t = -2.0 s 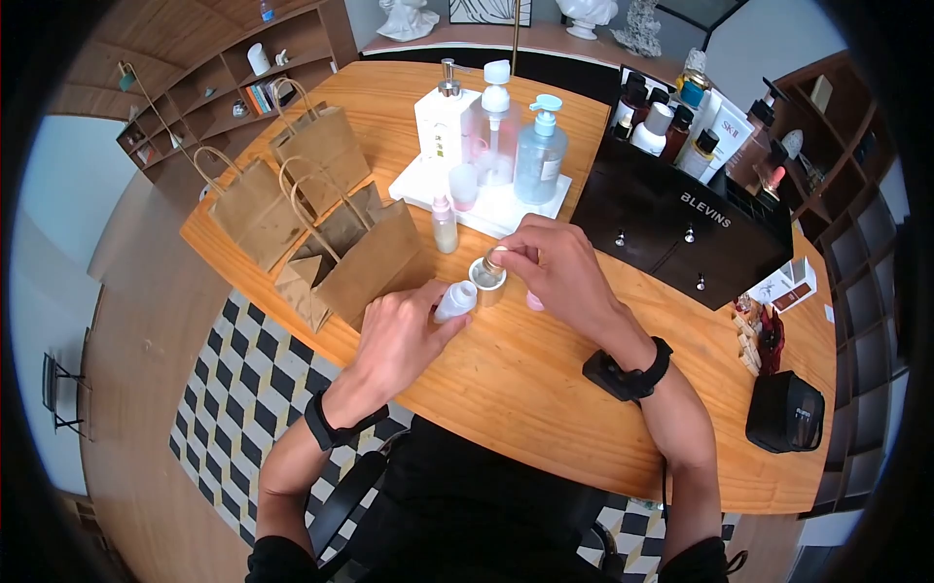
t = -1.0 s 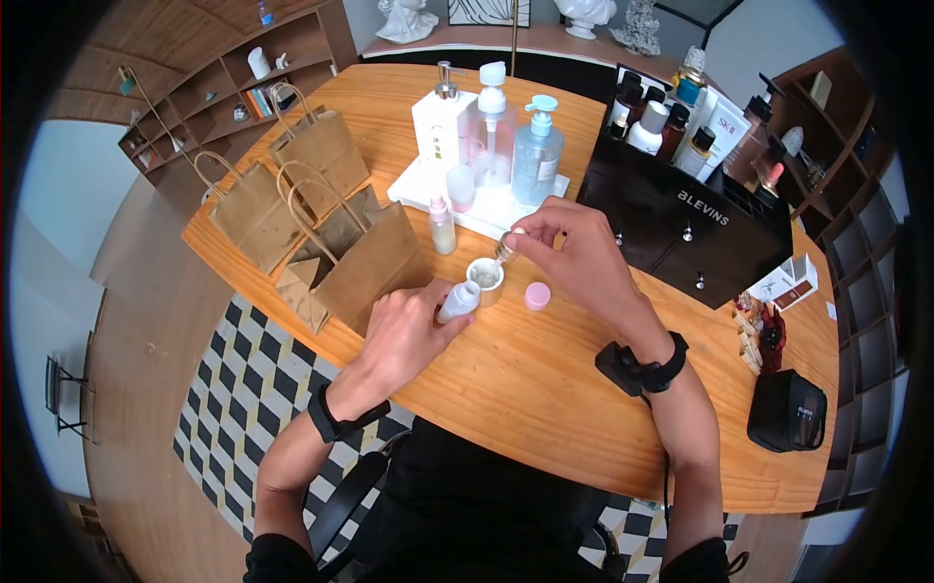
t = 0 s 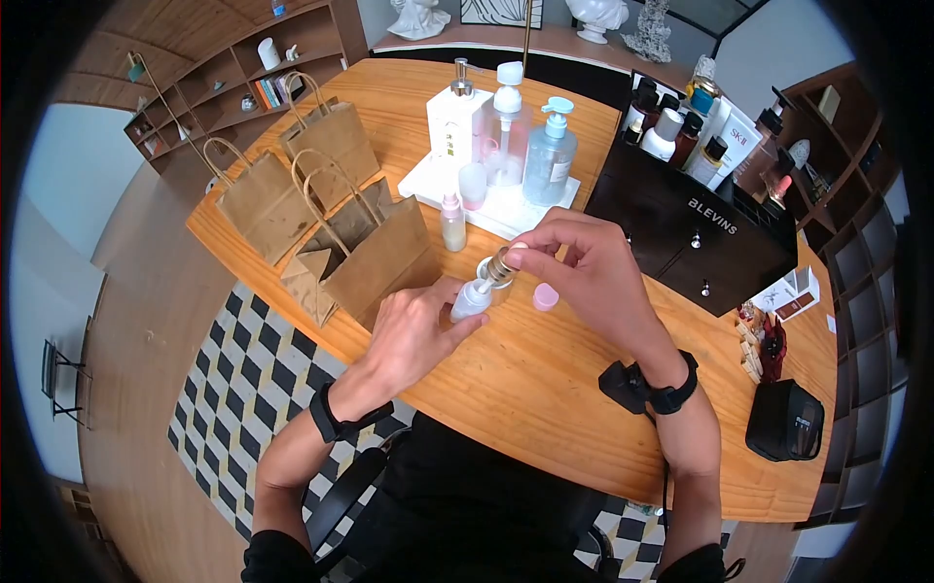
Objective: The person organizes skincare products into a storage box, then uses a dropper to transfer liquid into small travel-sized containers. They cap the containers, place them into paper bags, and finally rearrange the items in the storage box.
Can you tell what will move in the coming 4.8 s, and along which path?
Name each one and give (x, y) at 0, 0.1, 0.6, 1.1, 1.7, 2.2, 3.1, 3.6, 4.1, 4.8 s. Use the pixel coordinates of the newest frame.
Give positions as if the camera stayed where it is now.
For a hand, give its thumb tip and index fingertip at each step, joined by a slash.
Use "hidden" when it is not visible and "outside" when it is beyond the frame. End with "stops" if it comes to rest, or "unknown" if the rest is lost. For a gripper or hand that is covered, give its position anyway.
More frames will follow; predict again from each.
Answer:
gold-collared dropper: (501, 265) (500, 265) (502, 266) (498, 268) (498, 268) (517, 246) (506, 263) stops
small white squeeze bottle: (471, 300) (471, 300) (470, 301) (468, 302) (468, 302) (461, 303) (469, 320) (470, 337) (468, 337) (460, 346)
round pink cap: (546, 297) (546, 297) (546, 297) (546, 297) (546, 297) (546, 297) (552, 296) (491, 327) (490, 327) (486, 340)
left hand: (480, 321)/(465, 294) (481, 321)/(466, 294) (479, 323)/(464, 297) (477, 322)/(462, 298) (476, 322)/(461, 298) (469, 323)/(454, 300) (477, 339)/(462, 311) (481, 353)/(475, 319) (478, 358)/(468, 328) (472, 362)/(464, 333)
right hand: (512, 259)/(513, 249) (511, 259)/(513, 249) (513, 257)/(516, 252) (509, 260)/(511, 256) (507, 265)/(511, 260) (526, 241)/(527, 232) (550, 304)/(553, 294) (502, 339)/(483, 317) (499, 343)/(486, 284) (488, 362)/(485, 331)

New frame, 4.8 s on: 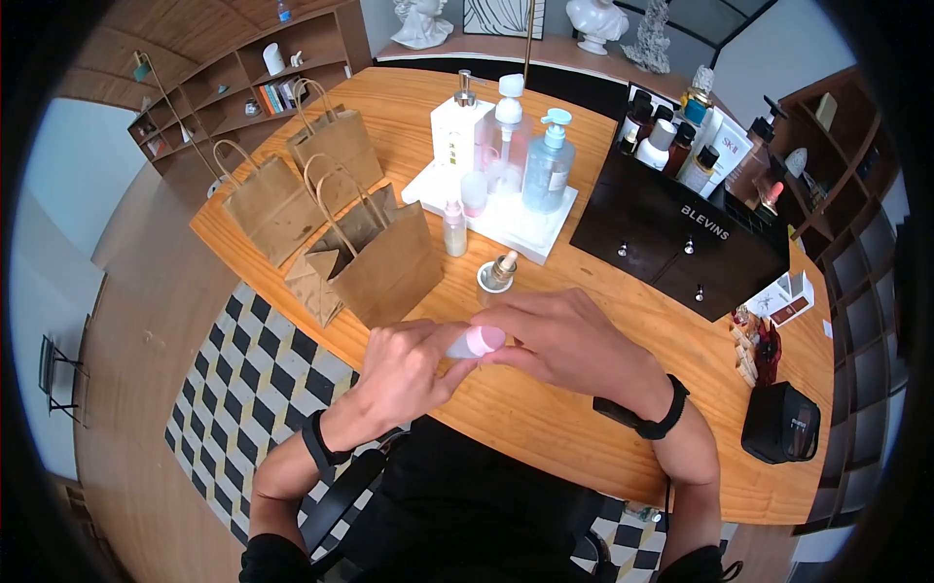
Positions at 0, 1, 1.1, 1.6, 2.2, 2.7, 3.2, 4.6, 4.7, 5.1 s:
small white squeeze bottle: (461, 345) (369, 259) (377, 271) hidden hidden hidden hidden hidden hidden hidden
round pink cap: (486, 340) (389, 241) (390, 248) hidden hidden hidden hidden hidden hidden hidden
brown paper bag: (387, 262) (393, 299) (396, 304) (397, 308) (388, 309) (358, 156) (370, 155) (368, 166) stops
brown paper bag: (311, 280) (311, 280) (311, 280) (311, 280) (311, 280) (311, 280) (311, 280) (342, 275) (340, 288) (353, 352)
left hand: (473, 362)/(465, 334) (369, 332)/(354, 321) (375, 340)/(362, 328) (376, 342)/(364, 327) (350, 309)/(334, 303) (331, 146)/(316, 156) (349, 142)/(333, 143) (342, 314)/(291, 251) (331, 324)/(283, 260) (303, 391)/(285, 291)
right hand: (488, 360)/(485, 330) (417, 259)/(406, 214) (412, 271)/(402, 231) (417, 282)/(388, 260) (477, 298)/(463, 282) (506, 314)/(497, 302) (504, 328)/(496, 321) (498, 333)/(493, 324) (500, 330)/(498, 321) (516, 312)/(527, 316)

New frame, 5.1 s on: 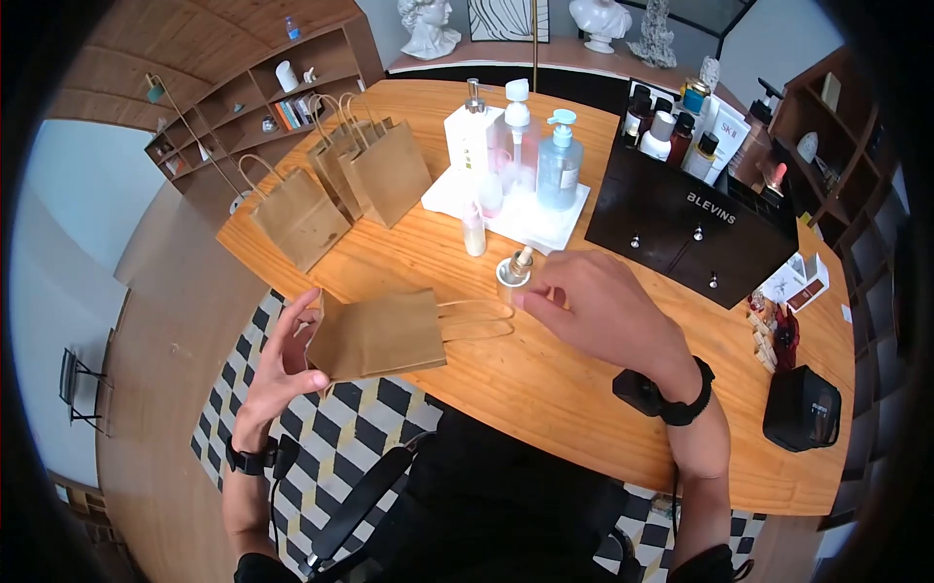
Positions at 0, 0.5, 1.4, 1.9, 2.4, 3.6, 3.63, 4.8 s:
brown paper bag: (379, 335) (400, 331) (469, 390) (484, 403) (478, 400) (389, 286) (386, 283) (371, 250)
left hand: (332, 382)/(314, 290) (336, 380)/(342, 281) (373, 368)/(420, 309) (401, 371)/(433, 334) (425, 432)/(411, 392) (379, 342)/(348, 320) (377, 338)/(346, 316) (465, 257)/(445, 206)
right hand: (531, 300)/(543, 304) (516, 313)/(488, 305) (512, 443)/(495, 413) (510, 445)/(486, 396) (498, 438)/(478, 384) (534, 239)/(532, 224) (531, 242)/(531, 227) (542, 264)/(528, 234)

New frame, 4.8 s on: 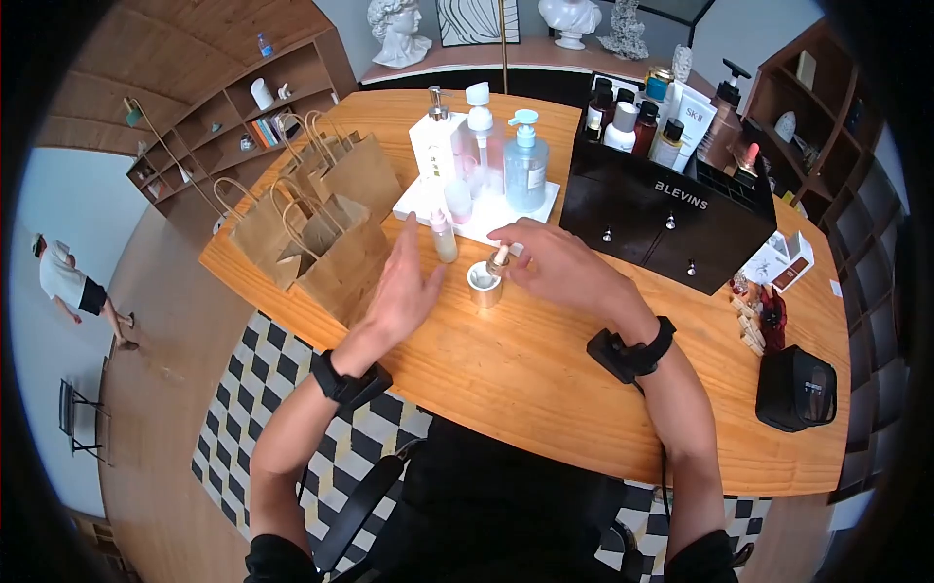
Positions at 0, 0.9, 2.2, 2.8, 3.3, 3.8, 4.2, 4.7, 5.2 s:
small clear spray bottle: (445, 245) (459, 292) (447, 312) (450, 307) (450, 291) (453, 289) (449, 289) (445, 293) (443, 294)
pink spray pump top: (439, 220) (498, 256) (462, 285) (472, 275) (514, 239) (543, 227) (534, 244) (507, 268) (505, 267)
left hand: (436, 264)/(413, 215) (478, 301)/(463, 257) (460, 329)/(443, 300) (459, 321)/(443, 295) (457, 305)/(443, 281) (458, 303)/(445, 279) (454, 305)/(441, 280) stops
right hand: (511, 265)/(496, 237) (469, 260)/(480, 259) (452, 302)/(441, 267) (461, 290)/(456, 267) (500, 250)/(499, 225) (527, 235)/(530, 215) (521, 255)/(524, 230) (505, 277)/(503, 258) (505, 276)/(501, 255)

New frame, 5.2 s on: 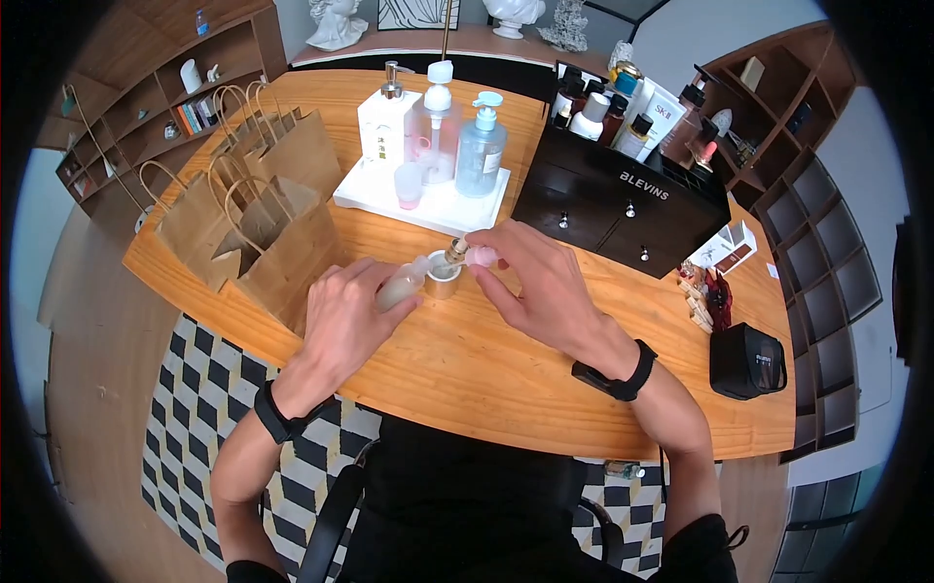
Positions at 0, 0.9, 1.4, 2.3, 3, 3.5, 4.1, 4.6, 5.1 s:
small clear spray bottle: (398, 287) (405, 291) (418, 294) (421, 289) (409, 289) (404, 287) stops
pink spray pump top: (480, 257) (499, 237) (462, 265) (467, 258) (495, 240) (517, 231) (492, 258) stops
left hand: (410, 302)/(394, 275) (414, 307)/(401, 278) (425, 315)/(413, 283) (425, 309)/(412, 278) (421, 305)/(408, 274) (412, 306)/(399, 279) stops
right hand: (479, 266)/(474, 244) (483, 252)/(482, 218) (453, 277)/(444, 242) (452, 274)/(450, 239) (476, 248)/(478, 221) (502, 239)/(507, 213) (487, 271)/(489, 241) (485, 274)/(487, 245) (483, 276)/(481, 243)

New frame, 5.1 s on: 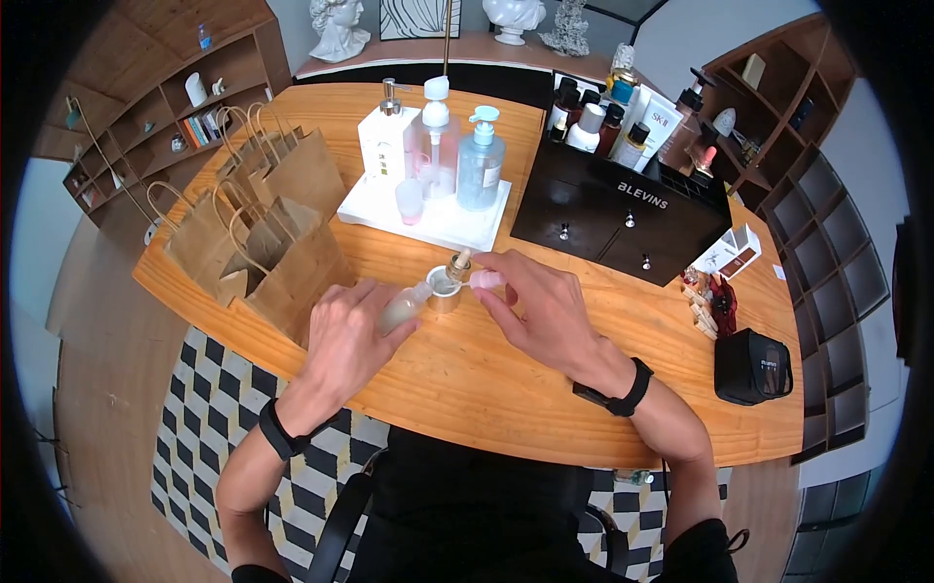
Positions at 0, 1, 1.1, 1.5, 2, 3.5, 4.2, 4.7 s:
brown paper bag: (296, 274) (296, 274) (296, 274) (296, 274) (296, 274) (296, 274) (307, 297) (310, 299)
small clear spray bottle: (401, 308) (422, 300) (420, 304) (418, 313) (429, 335) (366, 211) (286, 265) (289, 280)
pink spray pump top: (486, 278) (451, 267) (445, 271) (449, 286) (463, 316) (429, 192) (279, 237) (288, 261)
left hand: (407, 323)/(395, 298) (437, 322)/(419, 290) (436, 323)/(417, 293) (436, 328)/(418, 296) (446, 350)/(431, 318) (279, 327)/(232, 283) (275, 321)/(263, 316) (284, 331)/(271, 323)
right hand: (481, 292)/(478, 260) (465, 274)/(441, 249) (461, 286)/(430, 264) (458, 298)/(428, 269) (465, 326)/(440, 278) (417, 213)/(405, 183) (289, 249)/(276, 234) (296, 252)/(285, 249)

